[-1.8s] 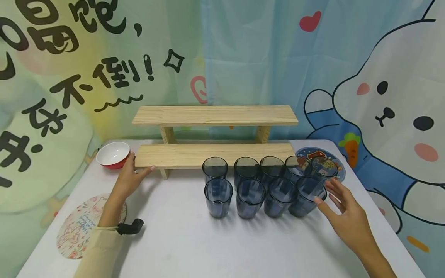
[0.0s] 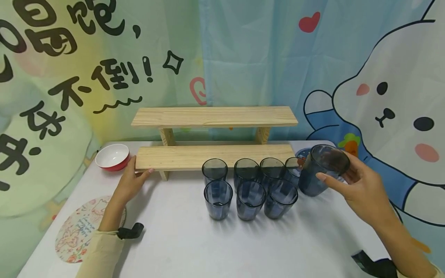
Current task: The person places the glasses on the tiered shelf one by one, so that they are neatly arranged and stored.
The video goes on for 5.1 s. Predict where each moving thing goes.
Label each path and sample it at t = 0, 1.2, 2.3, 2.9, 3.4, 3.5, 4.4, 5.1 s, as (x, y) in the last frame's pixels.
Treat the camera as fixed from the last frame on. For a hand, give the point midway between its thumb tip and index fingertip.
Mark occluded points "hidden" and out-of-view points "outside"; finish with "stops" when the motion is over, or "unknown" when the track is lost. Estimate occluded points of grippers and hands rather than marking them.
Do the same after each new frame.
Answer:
dark blue translucent glass: (322, 170) (286, 97) stops
dark blue translucent glass: (280, 200) (280, 200) (280, 200) (280, 200) (280, 200) (280, 200) (280, 199) (285, 157)
right hand: (328, 161) (290, 94) (308, 102) (300, 177) (285, 190) (284, 191) (283, 189) (289, 147)

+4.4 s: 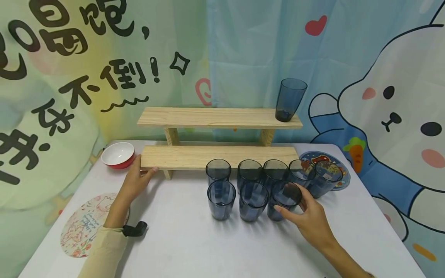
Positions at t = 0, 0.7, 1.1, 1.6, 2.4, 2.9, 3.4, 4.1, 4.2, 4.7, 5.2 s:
dark blue translucent glass: (283, 201) (290, 158) (277, 114) (264, 101) (259, 99) stops
right hand: (286, 191) (293, 149) (281, 105) (267, 94) (262, 92) (263, 91) (269, 94) (264, 163) (262, 175) (257, 191) (257, 193)

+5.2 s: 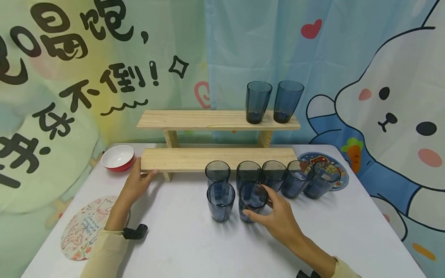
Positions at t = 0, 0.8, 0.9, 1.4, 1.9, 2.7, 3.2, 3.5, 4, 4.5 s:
dark blue translucent glass: (252, 202) (258, 176) (257, 164) (234, 116) (227, 103) stops
right hand: (256, 194) (262, 168) (260, 157) (238, 109) (231, 97) (237, 93) (236, 97) (236, 105) (238, 134) (228, 187)

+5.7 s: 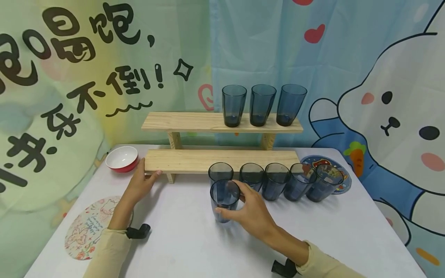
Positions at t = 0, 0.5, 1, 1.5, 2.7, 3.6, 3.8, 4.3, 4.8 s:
dark blue translucent glass: (225, 201) (222, 157) (206, 117) (201, 110) (202, 106) stops
right hand: (228, 192) (224, 148) (209, 108) (205, 100) (207, 94) (239, 129) (283, 130) (333, 161) (331, 172)

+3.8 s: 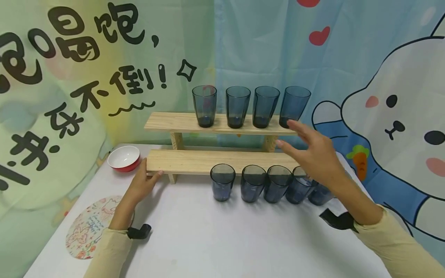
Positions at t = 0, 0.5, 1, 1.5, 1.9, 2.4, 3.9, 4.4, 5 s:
dark blue translucent glass: (322, 194) (322, 194) (327, 187) (327, 188) (338, 177) (328, 142) (172, 115) (166, 103) (169, 105)
right hand: (287, 132) (337, 165) (334, 175) (332, 178) (343, 169) (332, 136) (177, 104) (170, 91) (175, 92)

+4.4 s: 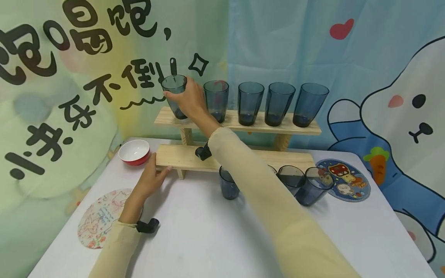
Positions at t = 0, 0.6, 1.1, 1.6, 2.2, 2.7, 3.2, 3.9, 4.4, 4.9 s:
dark blue translucent glass: (314, 186) (314, 186) (314, 186) (314, 186) (314, 186) (314, 187) (315, 187) (317, 189) (332, 164) (316, 151)
right hand: (181, 85) (186, 87) (191, 103) (204, 124) (326, 145) (326, 175) (321, 179) (325, 179) (339, 155) (321, 143)

